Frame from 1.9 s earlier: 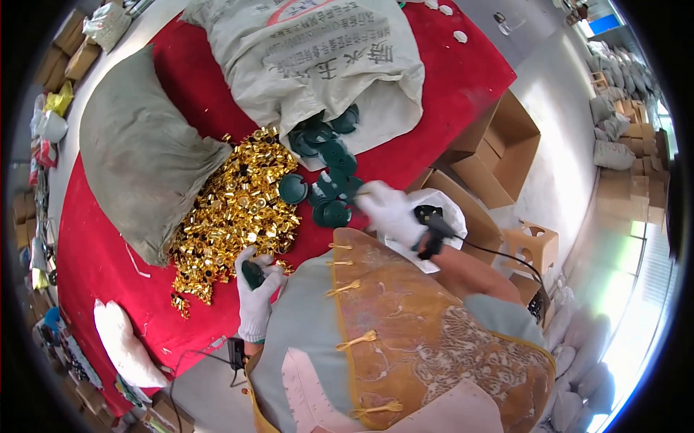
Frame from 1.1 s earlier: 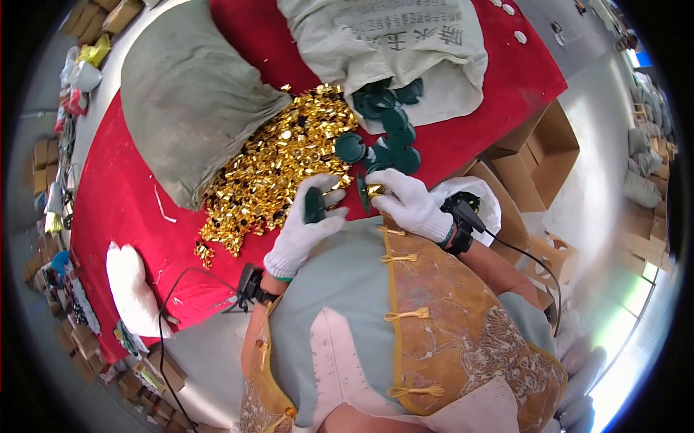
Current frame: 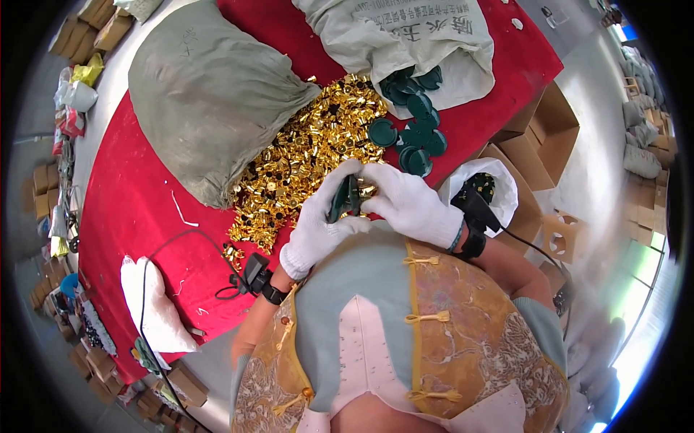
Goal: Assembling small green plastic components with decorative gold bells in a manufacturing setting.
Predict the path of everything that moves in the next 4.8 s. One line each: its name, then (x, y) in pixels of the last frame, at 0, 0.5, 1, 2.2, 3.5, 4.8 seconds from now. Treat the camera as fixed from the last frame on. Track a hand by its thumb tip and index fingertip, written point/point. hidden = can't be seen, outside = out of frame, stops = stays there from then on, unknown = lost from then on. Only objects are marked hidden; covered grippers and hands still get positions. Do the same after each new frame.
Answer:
green plastic disc: (339, 200) (356, 218) (346, 210) (411, 189) (388, 209) (355, 213)
green disc with gold bell attached: (357, 194) (361, 200) (364, 206) (430, 182) hidden hidden
left hand: (371, 229)/(356, 166) (363, 231)/(372, 182) (377, 238)/(366, 177) (437, 217)/(427, 161) (373, 186)/(392, 185) (341, 189)/(349, 186)
right hand: (368, 204)/(365, 184) (369, 188)/(373, 209) (370, 216)/(370, 192) (434, 185)/(436, 169) (400, 169)/(401, 152) (368, 166)/(365, 160)

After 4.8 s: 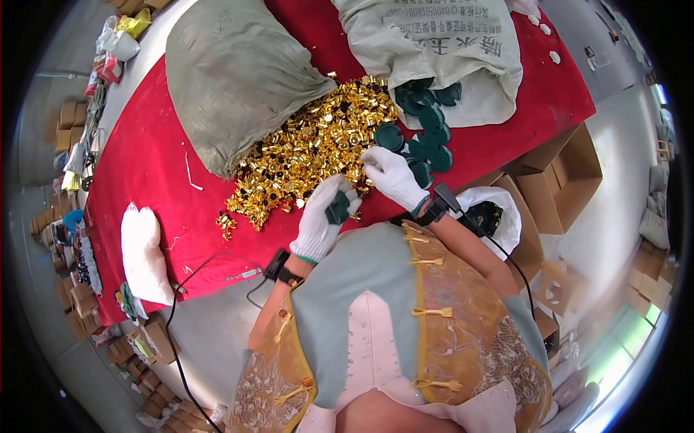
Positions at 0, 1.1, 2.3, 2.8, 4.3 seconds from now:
green plastic disc: (338, 208) (336, 201) (336, 190) hidden hidden
small gold bell: hidden (345, 177) (347, 193) hidden hidden
left hand: (329, 183)/(339, 181) (337, 182)/(340, 173) (308, 166)/(344, 169) (329, 173)/(346, 171) (351, 158)/(359, 158)
right hand: (366, 167)/(365, 161) (350, 176)/(344, 169) (350, 203)/(348, 185) (350, 206)/(350, 197) (349, 177)/(355, 183)

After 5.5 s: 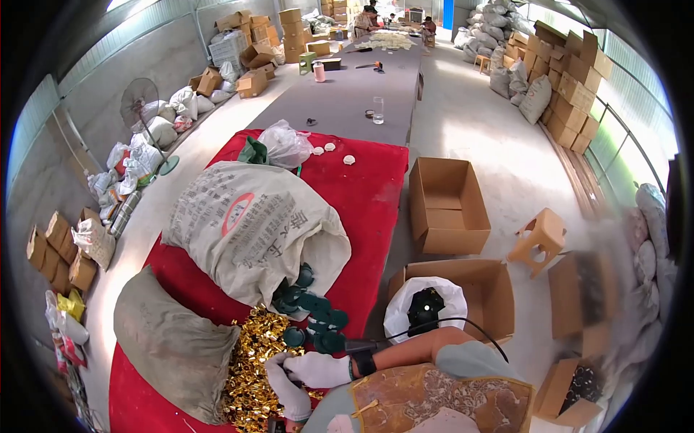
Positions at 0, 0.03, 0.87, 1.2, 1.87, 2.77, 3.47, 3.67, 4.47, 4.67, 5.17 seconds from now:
green plastic disc: (294, 337) (294, 337) (294, 337) (294, 337) (294, 337) (294, 337) (294, 337) (294, 337) (292, 335) (297, 352) (299, 363)
small gold bell: hidden hidden hidden hidden hidden hidden hidden (309, 356) (332, 348) (316, 348) (314, 360)
left hand: (265, 363)/(286, 358) (270, 362)/(287, 357) (259, 340)/(290, 326) (301, 352)/(292, 335) (284, 368)/(270, 346) (274, 369)/(274, 357) (306, 394)/(313, 393) (300, 393)/(304, 390) (292, 340)/(290, 338) (286, 351)/(292, 344) (279, 356)/(296, 346)
right hand: (289, 375)/(290, 371) (290, 373)/(292, 373) (300, 357)/(290, 347) (291, 361)/(297, 366) (289, 379)/(292, 383) (371, 345)/(369, 340) (314, 358)/(311, 355) (313, 354)/(311, 352) (334, 348)/(330, 347) (319, 348)/(313, 346) (317, 358)/(310, 356)

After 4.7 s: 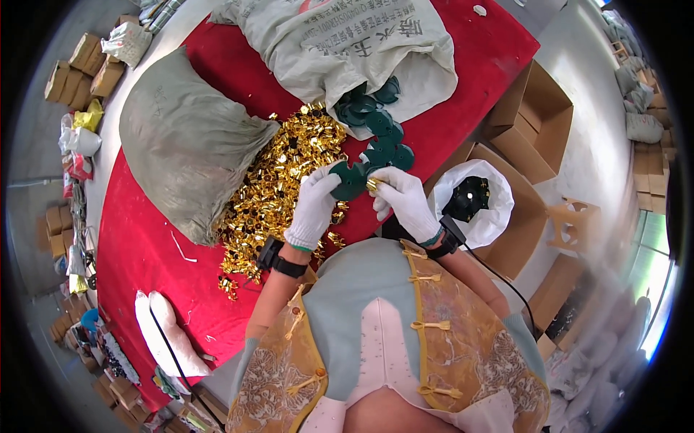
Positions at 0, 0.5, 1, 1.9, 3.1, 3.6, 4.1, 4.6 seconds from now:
green plastic disc: (347, 181) (349, 202) (347, 207) (350, 212) hidden (342, 208) (343, 202) hidden
small gold bell: (373, 185) (368, 200) (368, 212) (371, 211) (364, 207) (356, 210) (358, 201) hidden
left hand: (335, 175)/(345, 167) (331, 181)/(356, 174) (338, 196)/(364, 185) (342, 210)/(369, 186) (351, 195)/(366, 186) (319, 176)/(357, 164) (325, 181)/(347, 161) (358, 200)/(368, 179)
right hand: (379, 186)/(370, 181) (374, 200)/(363, 193) (373, 209)/(359, 201) (372, 210)/(359, 204) (359, 214)/(363, 196) (357, 214)/(357, 198) (356, 212)/(355, 201) (359, 202)/(354, 216)

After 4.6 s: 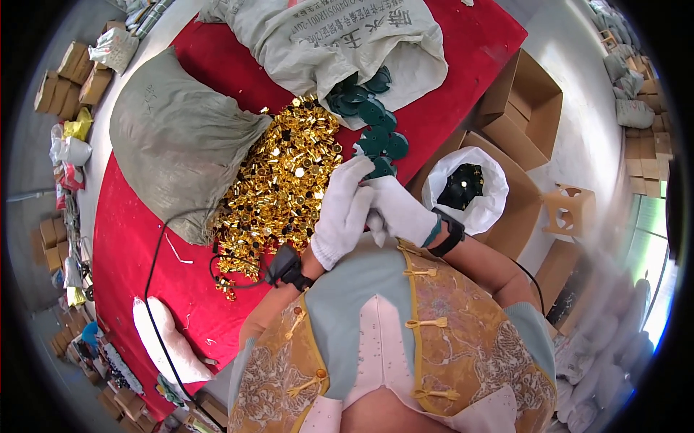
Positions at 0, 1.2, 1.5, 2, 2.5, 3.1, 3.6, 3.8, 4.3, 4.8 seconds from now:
left hand: (357, 186)/(366, 164) (341, 176)/(362, 172) (349, 181)/(363, 170) (361, 191)/(366, 174) (350, 184)/(360, 171) (332, 208)/(328, 190) (314, 246)/(300, 224) (315, 242)/(295, 229) (307, 238)/(290, 225) (298, 235)/(291, 223)
right hand: (357, 189)/(353, 203) (350, 210)/(351, 199) (351, 199)/(353, 200) (356, 203)/(355, 220) (351, 203)/(350, 198) (469, 216)/(472, 215) (406, 239)/(410, 229) (404, 239)/(404, 224) (398, 218)/(394, 206) (407, 205)/(408, 195)

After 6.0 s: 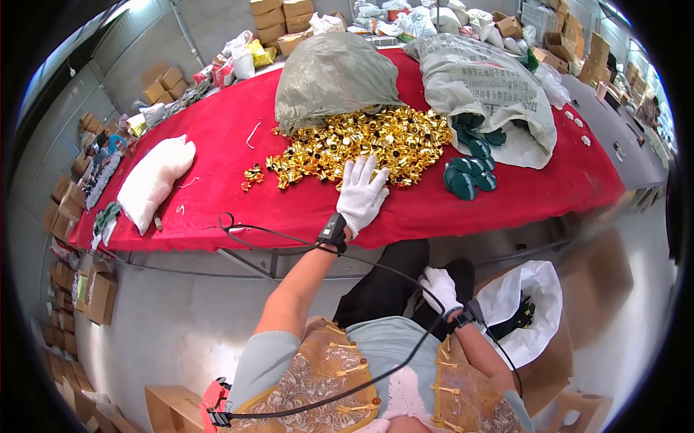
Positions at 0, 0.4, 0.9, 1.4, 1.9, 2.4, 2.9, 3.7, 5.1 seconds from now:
left hand: (384, 190)/(386, 169) (376, 209)/(375, 183) (367, 213)/(360, 182) (367, 217)/(359, 187) (366, 217)/(360, 186) (365, 215)/(360, 188) (361, 211)/(358, 186) (366, 209)/(361, 184) (355, 214)/(358, 187)
right hand: (423, 282)/(426, 275) (420, 271)/(421, 268) (394, 289)/(387, 290) (392, 305)/(391, 301) (401, 313)/(406, 312) (394, 318)/(395, 319) (385, 311)/(388, 311) (393, 303)/(397, 303) (405, 294)/(409, 292)

